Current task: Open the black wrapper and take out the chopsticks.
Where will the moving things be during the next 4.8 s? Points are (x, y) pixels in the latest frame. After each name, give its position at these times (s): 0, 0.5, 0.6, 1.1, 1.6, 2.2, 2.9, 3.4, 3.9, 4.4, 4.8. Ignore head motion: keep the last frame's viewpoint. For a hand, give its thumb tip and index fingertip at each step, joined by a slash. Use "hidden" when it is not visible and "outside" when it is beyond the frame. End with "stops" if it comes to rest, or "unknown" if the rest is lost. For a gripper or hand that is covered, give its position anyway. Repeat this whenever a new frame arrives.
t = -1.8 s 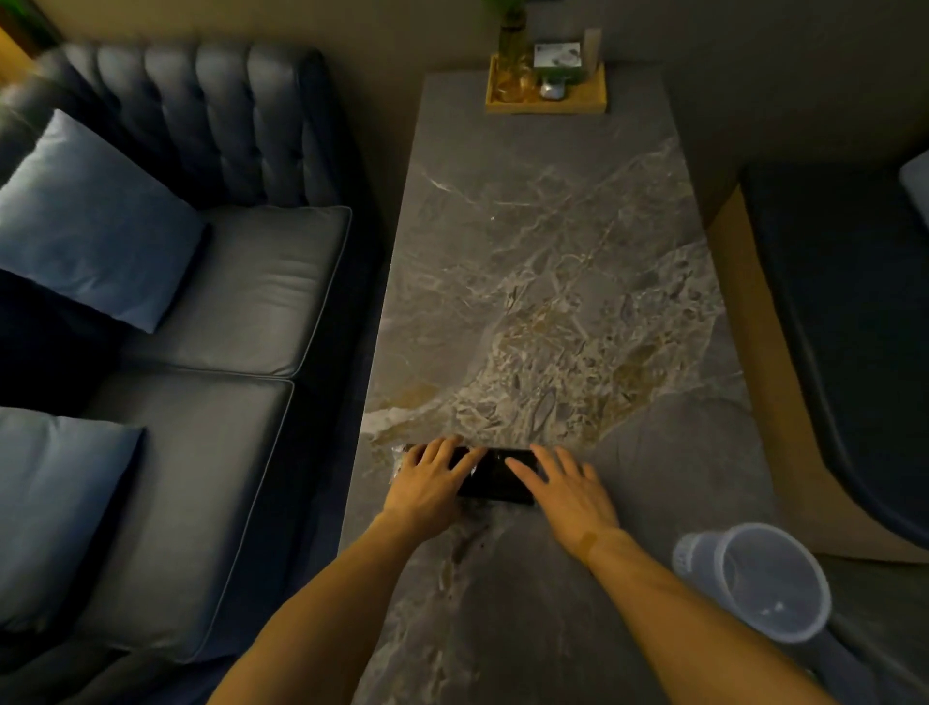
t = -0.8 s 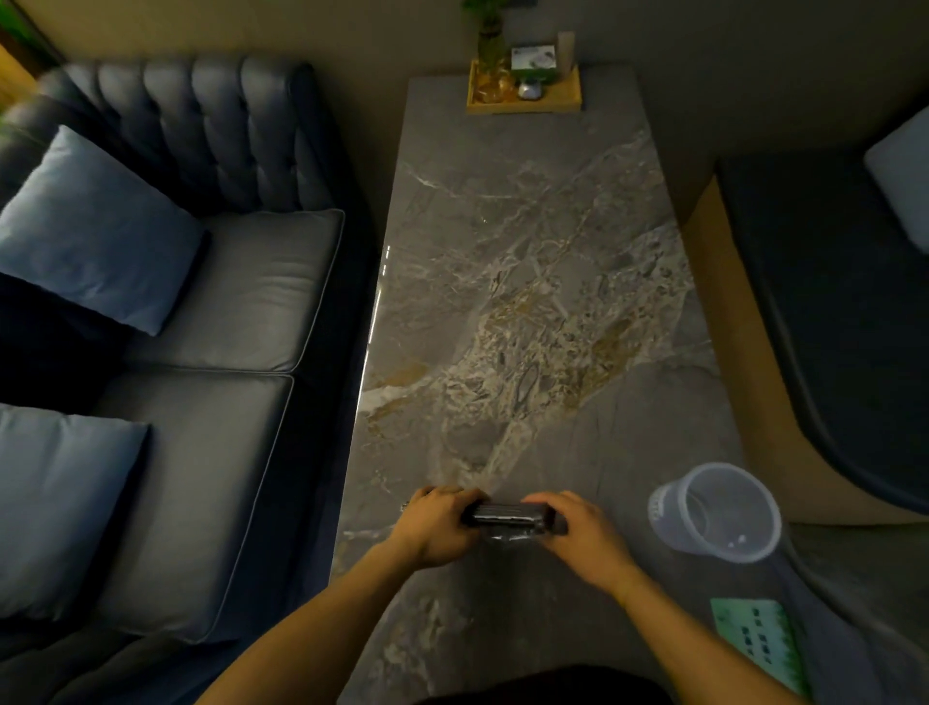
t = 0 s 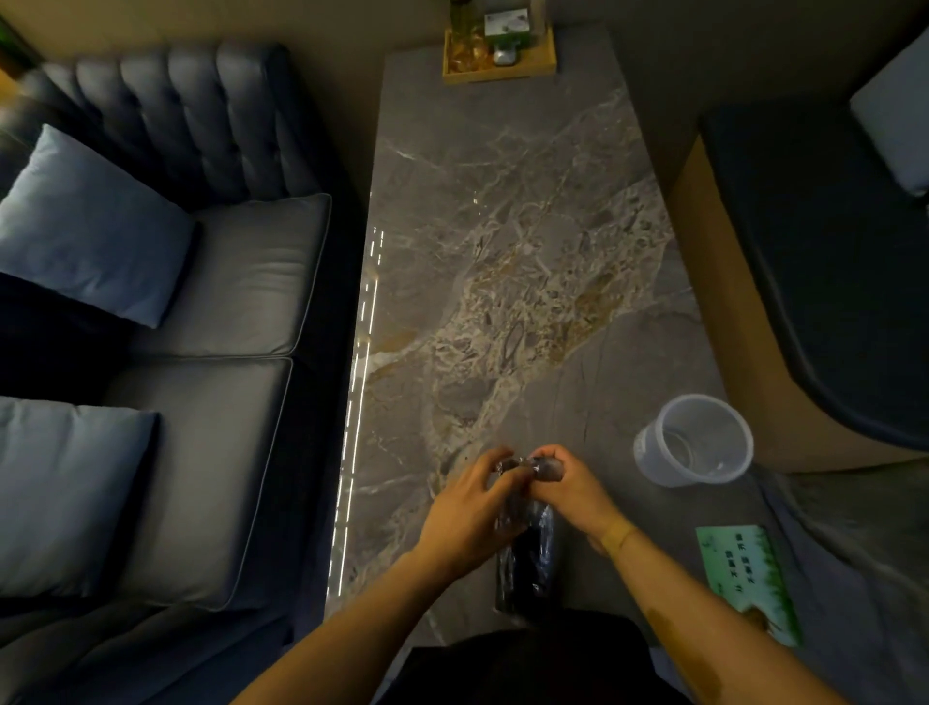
clear plastic wrapper: (527, 541) (529, 555) (531, 555) (531, 539) (532, 529) (529, 544) (528, 531) (530, 516) (548, 505) (525, 510) (478, 529)
bundle of black chopsticks: (527, 552) (528, 574) (529, 574) (531, 551) (532, 559) (529, 563) (515, 542) (512, 529) (527, 514) (508, 545) (472, 548)
left hand: (524, 523)/(529, 462) (521, 544)/(520, 484) (517, 539)/(522, 491) (511, 439)/(523, 444) (508, 464)/(512, 464) (507, 465)/(510, 463) (484, 453)/(487, 451) (472, 428)/(473, 426) (567, 521)/(536, 479) (522, 535)/(513, 531) (463, 523)/(457, 528)
right hand: (517, 489)/(527, 462) (532, 564)/(530, 477) (527, 558)/(532, 479) (515, 487)/(514, 466) (525, 467)/(515, 469) (501, 485)/(520, 442) (564, 443)/(560, 443) (568, 448)/(573, 446) (550, 436)/(563, 437) (523, 438)/(538, 431) (509, 461)/(526, 464)

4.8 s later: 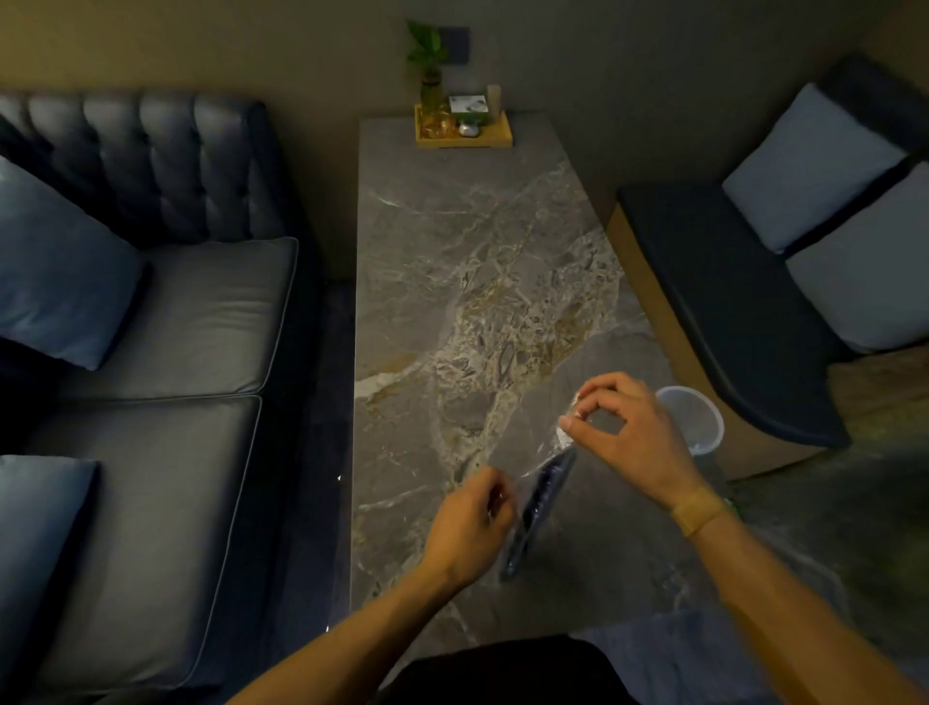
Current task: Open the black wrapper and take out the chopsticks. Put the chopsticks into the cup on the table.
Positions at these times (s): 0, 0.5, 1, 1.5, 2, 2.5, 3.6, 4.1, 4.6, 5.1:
clear plastic wrapper: (541, 491) (527, 476) (557, 452) (578, 421) (613, 385) (633, 379) (670, 355) (706, 332) (727, 318) (677, 278)
bundle of black chopsticks: (537, 509) (531, 499) (539, 469) (540, 434) (550, 399) (564, 389) (615, 379) (674, 400) (684, 413) (684, 413)
left hand: (511, 502)/(508, 505) (461, 503)/(457, 506) (459, 486)/(459, 490) (475, 426)/(473, 426) (515, 367)/(520, 362) (562, 340)/(576, 334) (656, 281)/(660, 278) (745, 253)/(751, 248) (771, 232)/(788, 230) (677, 173)/(687, 159)
right hand: (564, 428)/(579, 429) (576, 410)/(593, 420) (647, 398)/(663, 417) (697, 379)/(695, 370) (729, 374)/(727, 356) (739, 396)/(731, 370) (741, 403)/(739, 378) (740, 408)/(736, 384) (746, 408)/(744, 383) (741, 361)/(746, 334)

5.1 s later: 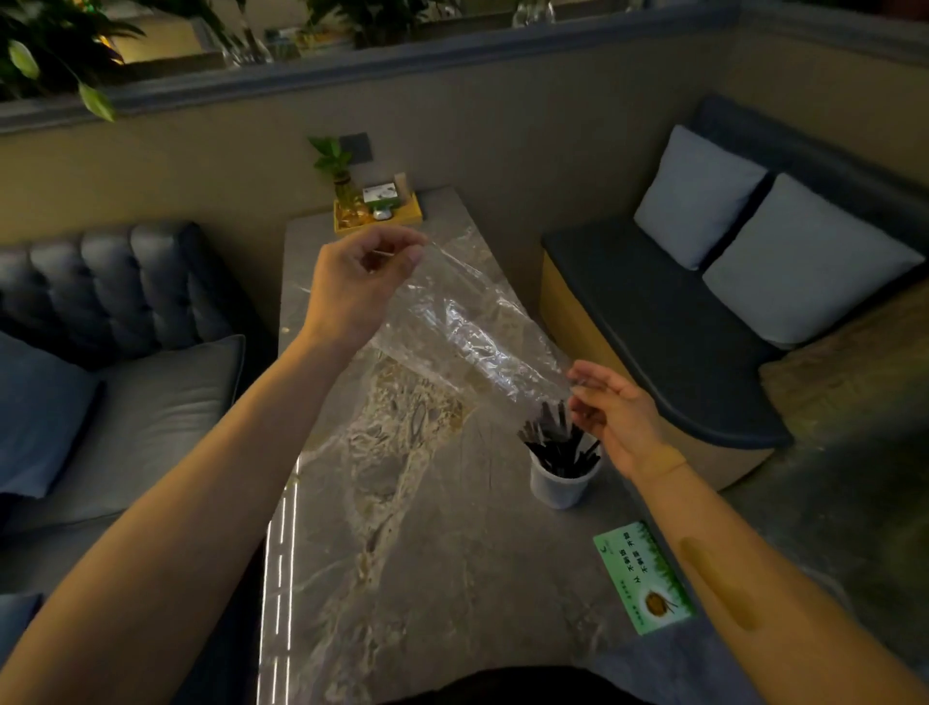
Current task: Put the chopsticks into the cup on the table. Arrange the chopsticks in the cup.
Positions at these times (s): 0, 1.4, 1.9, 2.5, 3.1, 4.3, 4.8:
clear plastic wrapper: (472, 331) (391, 650) (361, 637) (344, 577) (352, 554) (393, 533) (393, 533)
left hand: (414, 253)/(418, 241) (295, 637)/(301, 645) outside/(341, 662) (315, 637)/(321, 586) (401, 577)/(405, 559) (606, 466)/(558, 381) (606, 443)/(534, 378)
right hand: (575, 391)/(571, 366) (483, 574)/(479, 561) (454, 667)/(455, 635) (435, 602)/(434, 554) (507, 559)/(503, 543) (565, 481)/(556, 414) (558, 449)/(558, 421)

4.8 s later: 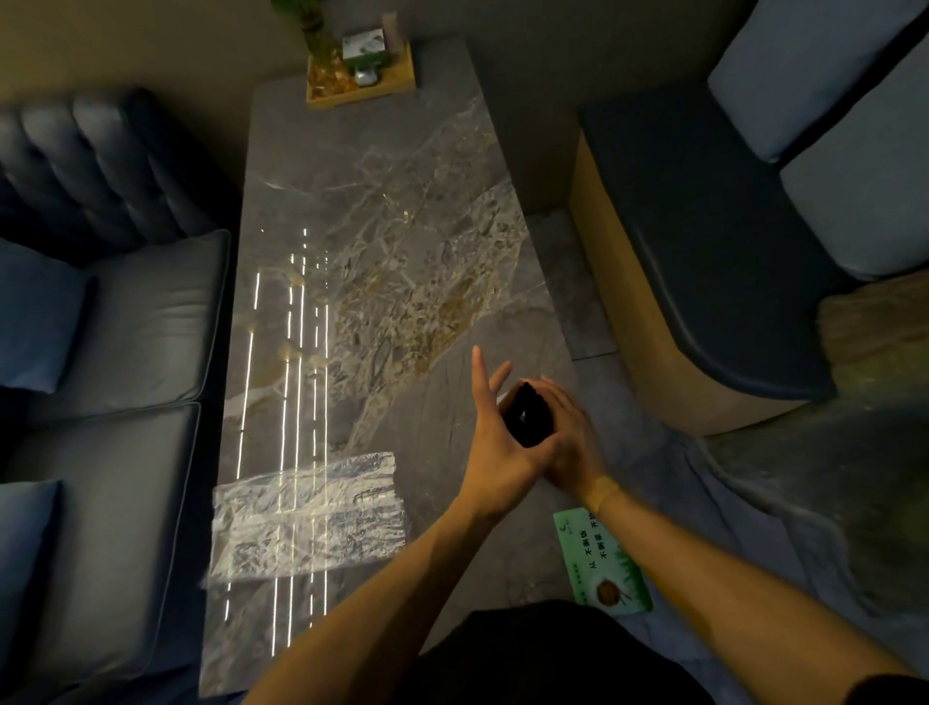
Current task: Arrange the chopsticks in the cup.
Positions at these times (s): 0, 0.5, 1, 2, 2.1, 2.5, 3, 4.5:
bundle of black chopsticks: (527, 417) (525, 417) (530, 427) (523, 427) (522, 426) (498, 427) (506, 421) (502, 428)
left hand: (564, 441)/(483, 350) (551, 443)/(502, 354) (550, 449)/(518, 370) (540, 441)/(534, 391) (538, 439)/(535, 391) (519, 428)/(506, 390) (511, 408)/(502, 403) (492, 481)/(450, 417)
right hand: (515, 427)/(525, 388) (515, 425)/(518, 389) (519, 437)/(524, 403) (519, 442)/(523, 405) (518, 444)/(524, 402) (494, 454)/(502, 397) (497, 450)/(508, 396) (508, 487)/(537, 398)

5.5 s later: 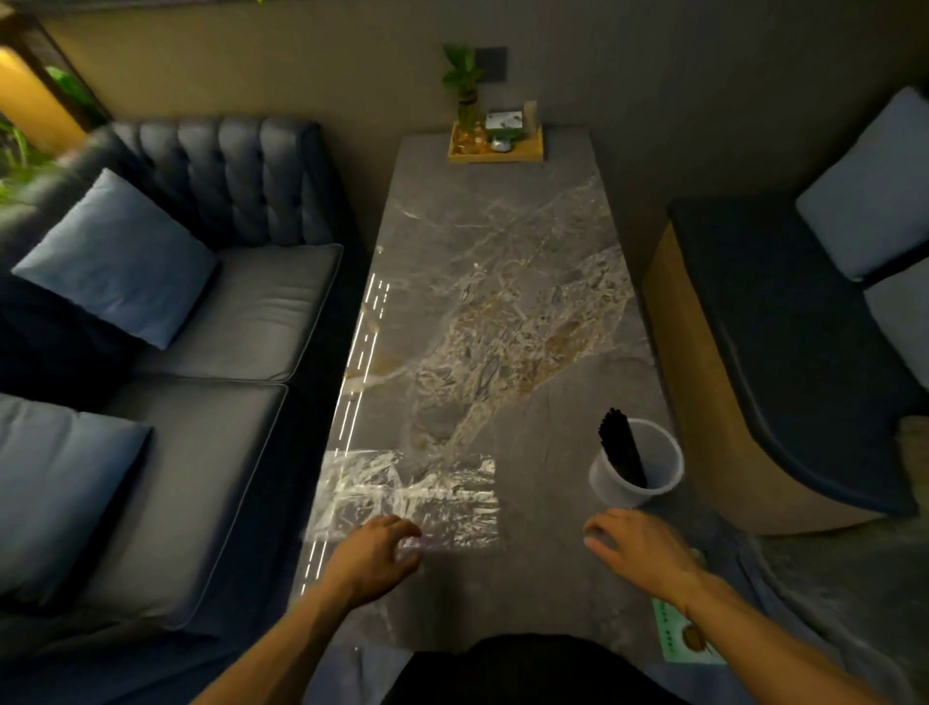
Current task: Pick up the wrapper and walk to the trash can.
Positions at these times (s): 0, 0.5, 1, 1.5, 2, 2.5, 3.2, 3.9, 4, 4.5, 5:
clear plastic wrapper: (408, 499) (412, 498) (413, 495) (404, 514) (414, 526) (480, 556) outside outside outside outside outside
left hand: (421, 550)/(421, 528) (331, 511)/(337, 484) (337, 489)/(350, 436) (344, 480)/(349, 453) (357, 496)/(361, 485) (455, 527)/(451, 525) outside outside outside outside outside
right hand: (586, 534)/(586, 523) (483, 504)/(492, 474) (467, 507)/(485, 442) (469, 497)/(476, 480) (470, 490)/(472, 482) (546, 567)/(563, 550) outside outside unknown

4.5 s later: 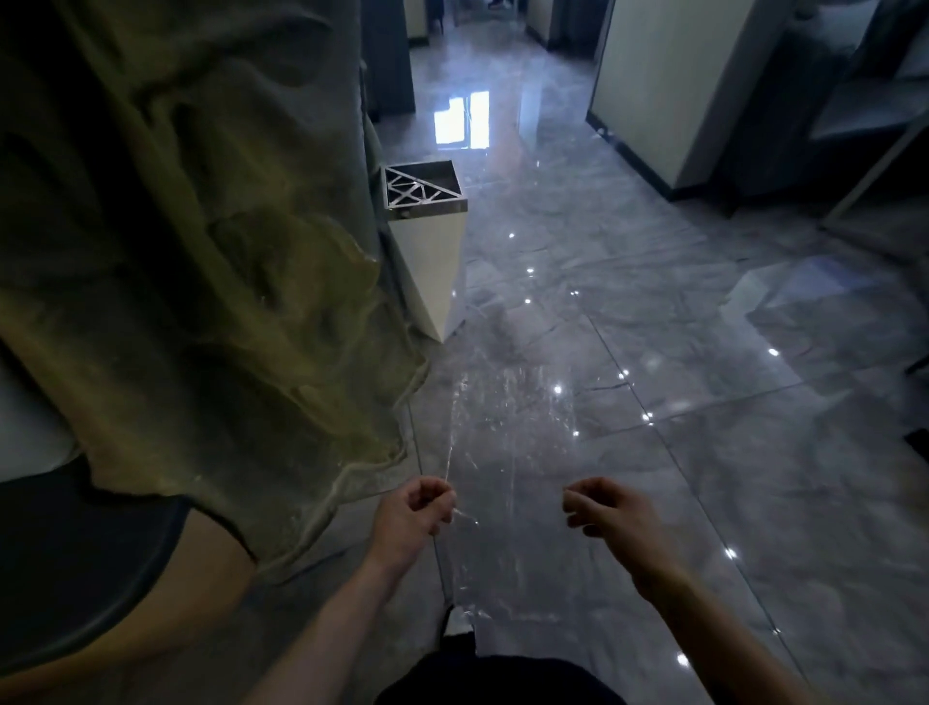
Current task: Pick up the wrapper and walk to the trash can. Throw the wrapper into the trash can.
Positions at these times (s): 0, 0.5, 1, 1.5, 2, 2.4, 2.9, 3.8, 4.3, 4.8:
clear plastic wrapper: (511, 491) (503, 376) (560, 274) (574, 218) (543, 162) (537, 134) (552, 92) (469, 95) (456, 132) (458, 136)
left hand: (449, 494)/(448, 489) (456, 383)/(455, 376) (519, 282)/(519, 275) (539, 224)/(540, 220) (512, 169)/(513, 165) (509, 140)/(509, 134) (528, 103)/(528, 101) (451, 106)/(452, 107) (446, 147)/(447, 150) (464, 153)/(465, 149)
right hand: (565, 493)/(562, 493) (553, 377)/(549, 377) (604, 268)/(601, 269) (612, 215)/(609, 217) (574, 158)/(571, 160) (565, 127)/(563, 129) (576, 87)/(575, 88) (477, 83)/(476, 85) (449, 112)/(444, 116) (446, 120)/(440, 127)

